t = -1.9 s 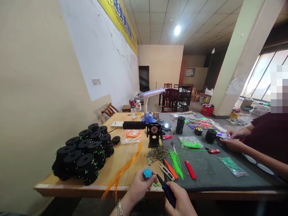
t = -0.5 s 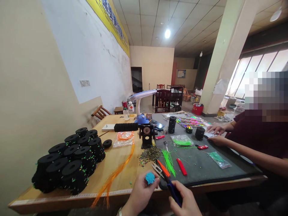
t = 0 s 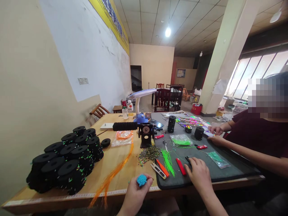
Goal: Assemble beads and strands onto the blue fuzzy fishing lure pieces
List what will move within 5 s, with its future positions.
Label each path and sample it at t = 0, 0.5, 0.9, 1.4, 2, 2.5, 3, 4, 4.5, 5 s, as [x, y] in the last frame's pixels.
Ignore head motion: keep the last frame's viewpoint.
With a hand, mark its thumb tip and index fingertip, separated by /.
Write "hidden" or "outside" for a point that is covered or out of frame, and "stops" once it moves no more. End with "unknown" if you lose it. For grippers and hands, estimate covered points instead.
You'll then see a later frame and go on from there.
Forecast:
blue fuzzy lure piece: [142, 180] [134, 179] [133, 177] [137, 180] [136, 180] [135, 180] [135, 178] [141, 182] stops
blue-handled pliers: [189, 163] [194, 166] stops
white thread snips: [159, 171] [152, 166] [150, 173] [147, 178] [149, 176] [152, 173] stops
red lighter: [181, 167] [181, 167] [181, 167] [181, 167] [181, 167] [181, 167] [178, 161] [156, 182] [156, 183] [155, 181]
left hand: [153, 179]/[152, 180] [146, 175]/[143, 181] [144, 173]/[141, 177] [148, 176]/[145, 181] [147, 177]/[145, 181] [146, 177]/[144, 181] [145, 176]/[144, 180] [148, 179]/[149, 182] stops
right hand: [187, 164]/[188, 160] [161, 168]/[156, 169] [154, 175]/[152, 177] [149, 181]/[149, 187] [153, 177]/[154, 188] [153, 174]/[154, 174] [182, 162]/[181, 164] [156, 170]/[155, 191] stops

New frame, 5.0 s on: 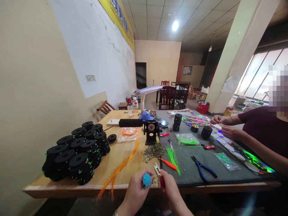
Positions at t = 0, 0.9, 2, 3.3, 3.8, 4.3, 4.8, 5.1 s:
blue fuzzy lure piece: [147, 179] [142, 180] [142, 180] [136, 186] [130, 190] [123, 199] outside [109, 213]
red lighter: [161, 179] [187, 162] [189, 166] stops
left hand: [154, 176]/[153, 181] [152, 176]/[150, 181] [150, 182]/[150, 178] [142, 186]/[143, 188] [139, 189]/[139, 190] [131, 195]/[132, 198] [122, 213]/[124, 215] [117, 206]/[118, 208]
right hand: [161, 167]/[160, 188] [185, 161]/[185, 164] [156, 176]/[154, 178] [148, 183]/[143, 185] [145, 188]/[140, 189] [142, 189]/[135, 186] [149, 188]/[145, 190] [144, 192]/[140, 193]

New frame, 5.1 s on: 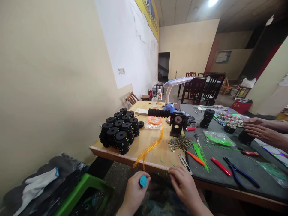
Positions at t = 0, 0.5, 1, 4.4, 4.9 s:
blue fuzzy lure piece: [143, 181] [143, 170] [141, 170] [154, 188] [156, 186]
left hand: [149, 178]/[150, 180] [144, 169]/[146, 169] [141, 171]/[145, 168] [166, 185]/[168, 188] unknown
right hand: [172, 175]/[168, 175] [152, 166]/[152, 167] [148, 160]/[148, 161] unknown

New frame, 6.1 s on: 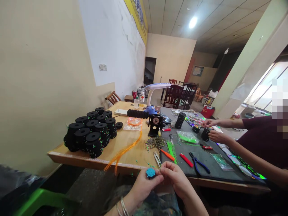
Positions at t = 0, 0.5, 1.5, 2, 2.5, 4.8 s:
blue fuzzy lure piece: [151, 172] [137, 172] [141, 168] stops
red lighter: [186, 160] [182, 156] [160, 180] stops
left hand: [165, 176]/[160, 178] [150, 171]/[149, 173] [153, 166]/[150, 167] [156, 167]/[152, 167] [155, 168]/[152, 168] [153, 168]/[150, 169]
right hand: [160, 168]/[163, 171] [181, 158]/[180, 158] [161, 165]/[157, 186] [159, 166]/[155, 187] [158, 165]/[154, 185] [157, 165]/[154, 184]

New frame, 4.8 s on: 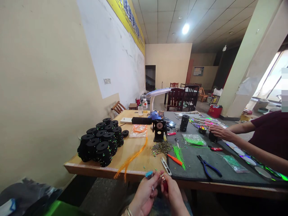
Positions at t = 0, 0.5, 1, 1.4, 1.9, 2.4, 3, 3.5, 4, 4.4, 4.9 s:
blue fuzzy lure piece: [149, 174] [149, 174] [149, 174] [148, 174] [146, 174] [146, 175] [144, 175] [139, 176] [130, 177] [129, 185] [133, 187]
red lighter: [165, 185] [166, 185] [167, 185] [193, 159] [195, 164] stops
left hand: [160, 173]/[158, 175] [160, 171]/[159, 174] [158, 171]/[157, 173] [158, 174]/[158, 175] [156, 172]/[156, 173] [158, 172]/[158, 173] [154, 172]/[154, 176] [151, 174]/[149, 178] [142, 173]/[142, 176] [140, 182]/[140, 186] [143, 185]/[143, 189]

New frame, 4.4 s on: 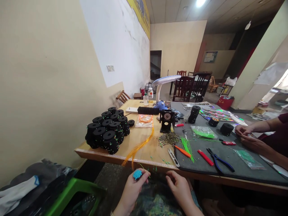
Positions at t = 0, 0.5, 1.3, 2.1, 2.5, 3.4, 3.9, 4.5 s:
blue fuzzy lure piece: [137, 174] [141, 177] [161, 167] [156, 158] [154, 157] [150, 154] stops
left hand: [148, 172]/[148, 175] [151, 175]/[151, 179] [163, 169]/[167, 170] [167, 158]/[165, 161] [164, 157]/[162, 159] [159, 155]/[158, 153] stops
right hand: [167, 176]/[165, 176] [162, 173]/[161, 172] [172, 165]/[170, 170] [172, 158]/[171, 159] [164, 154]/[164, 157] [159, 159]/[161, 164] stops

